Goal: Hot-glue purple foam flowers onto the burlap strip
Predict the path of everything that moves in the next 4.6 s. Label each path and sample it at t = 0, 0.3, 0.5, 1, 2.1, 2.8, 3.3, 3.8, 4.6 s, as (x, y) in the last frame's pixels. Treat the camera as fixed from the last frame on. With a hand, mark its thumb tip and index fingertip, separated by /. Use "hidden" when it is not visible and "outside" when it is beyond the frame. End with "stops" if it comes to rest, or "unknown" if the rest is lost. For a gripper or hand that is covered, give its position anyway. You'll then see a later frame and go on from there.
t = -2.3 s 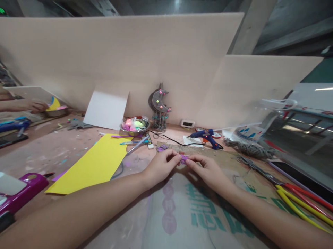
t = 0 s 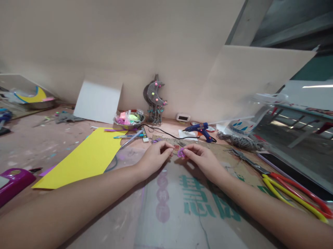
purple foam flower: (182, 153) (182, 150) (181, 151) (175, 147) (175, 150) (177, 150) (180, 153) (178, 151) (175, 149)
blue hot glue gun: (199, 128) (199, 128) (199, 128) (199, 128) (200, 127) (211, 125) (198, 142) (205, 142) (203, 155)
left hand: (173, 149)/(174, 151) (171, 143)/(170, 151) (178, 154)/(180, 155) (173, 149)/(174, 151) (174, 150)/(176, 151) (175, 152)/(174, 154) (178, 154)/(175, 156) (177, 153)/(176, 157) (172, 149)/(171, 152)
right hand: (184, 150)/(183, 152) (185, 148)/(186, 150) (184, 150)/(185, 153) (199, 137)/(200, 140) (208, 136)/(209, 131) (205, 131)/(208, 136) (185, 150)/(184, 153) (192, 147)/(188, 149) (193, 159)/(194, 160)

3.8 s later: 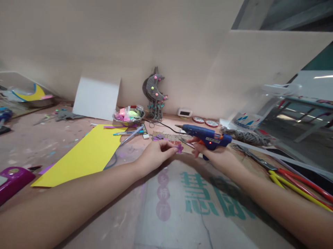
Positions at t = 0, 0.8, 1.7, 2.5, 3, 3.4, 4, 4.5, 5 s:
purple foam flower: (180, 147) (176, 145) stops
blue hot glue gun: (208, 138) (205, 152) stops
left hand: (178, 150)/(177, 153) (173, 146)/(172, 149) stops
right hand: (194, 143)/(190, 145) (195, 156)/(196, 157) (196, 155)/(198, 156) (196, 154)/(199, 157) (196, 154)/(199, 157) stops

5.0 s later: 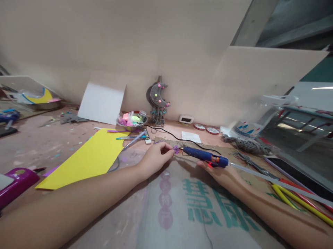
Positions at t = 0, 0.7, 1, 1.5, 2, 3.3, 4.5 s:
purple foam flower: (176, 149) (177, 150) (177, 151) (177, 152) (177, 151) (177, 150) (172, 142)
blue hot glue gun: (207, 158) (207, 158) (206, 159) (207, 159) (206, 158) (228, 138) (205, 129)
left hand: (175, 151)/(173, 155) (175, 152)/(174, 155) (174, 152)/(174, 155) (175, 152)/(174, 155) (175, 153)/(175, 156) (175, 152)/(174, 155) (171, 143)/(170, 146)
right hand: (199, 160)/(202, 162) (199, 161)/(200, 162) (198, 161)/(201, 166) (198, 161)/(201, 165) (198, 160)/(201, 163) (218, 140)/(214, 150) (199, 149)/(199, 145)

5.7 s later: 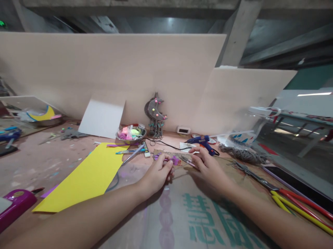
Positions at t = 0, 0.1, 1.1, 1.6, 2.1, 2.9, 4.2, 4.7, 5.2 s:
purple foam flower: (175, 160) (175, 161) (185, 175) (182, 169) (177, 165) (178, 165) (179, 166) (179, 168) (177, 170)
left hand: (174, 160)/(172, 164) (174, 160)/(172, 165) (185, 175)/(181, 179) (180, 168)/(177, 171) (175, 167)/(174, 167) (178, 166)/(176, 165) (178, 168)/(175, 174) (178, 168)/(179, 172) (177, 170)/(181, 169)
right hand: (193, 156)/(189, 154) (193, 155)/(189, 155) (192, 156)/(186, 152) (183, 166)/(184, 169) (188, 161)/(185, 161) (183, 163)/(183, 167) (182, 166)/(181, 169) (183, 166)/(181, 168) (188, 166)/(182, 163)

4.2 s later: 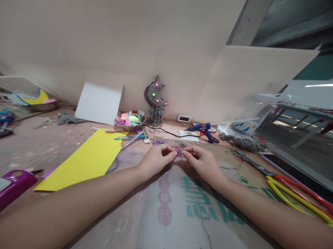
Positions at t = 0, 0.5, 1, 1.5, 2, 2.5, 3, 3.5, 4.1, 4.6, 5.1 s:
left hand: (178, 153)/(175, 159) (179, 153)/(179, 157) (177, 155)/(181, 155) (177, 154)/(176, 157) (177, 155)/(177, 157) (178, 155)/(178, 157) (177, 156)/(177, 158) (177, 152)/(177, 154) stops
right hand: (182, 152)/(181, 154) (183, 151)/(181, 153) (188, 152)/(182, 149) (187, 151)/(186, 152) (184, 155)/(181, 155) (184, 155)/(181, 155) (184, 157)/(178, 156) (180, 158)/(179, 148) (182, 155)/(180, 156) (183, 153)/(178, 150) (182, 152)/(176, 148)

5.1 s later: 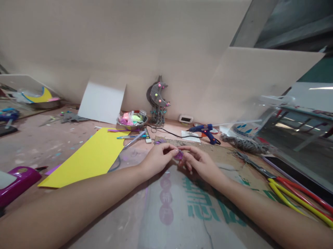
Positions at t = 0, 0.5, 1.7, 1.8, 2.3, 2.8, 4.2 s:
pink utility knife: (186, 146) (186, 146) hidden hidden hidden hidden (193, 148)
left hand: (178, 151)/(180, 154) (179, 152)/(181, 155) (180, 154)/(180, 157) (180, 154)/(180, 158) (174, 147)/(176, 153) (181, 157)/(181, 160) (177, 155)/(174, 157)
right hand: (184, 152)/(178, 148) (185, 153)/(182, 155) (185, 153)/(181, 155) (184, 154)/(181, 155) (185, 152)/(183, 156) (186, 152)/(184, 155) (197, 147)/(191, 139)

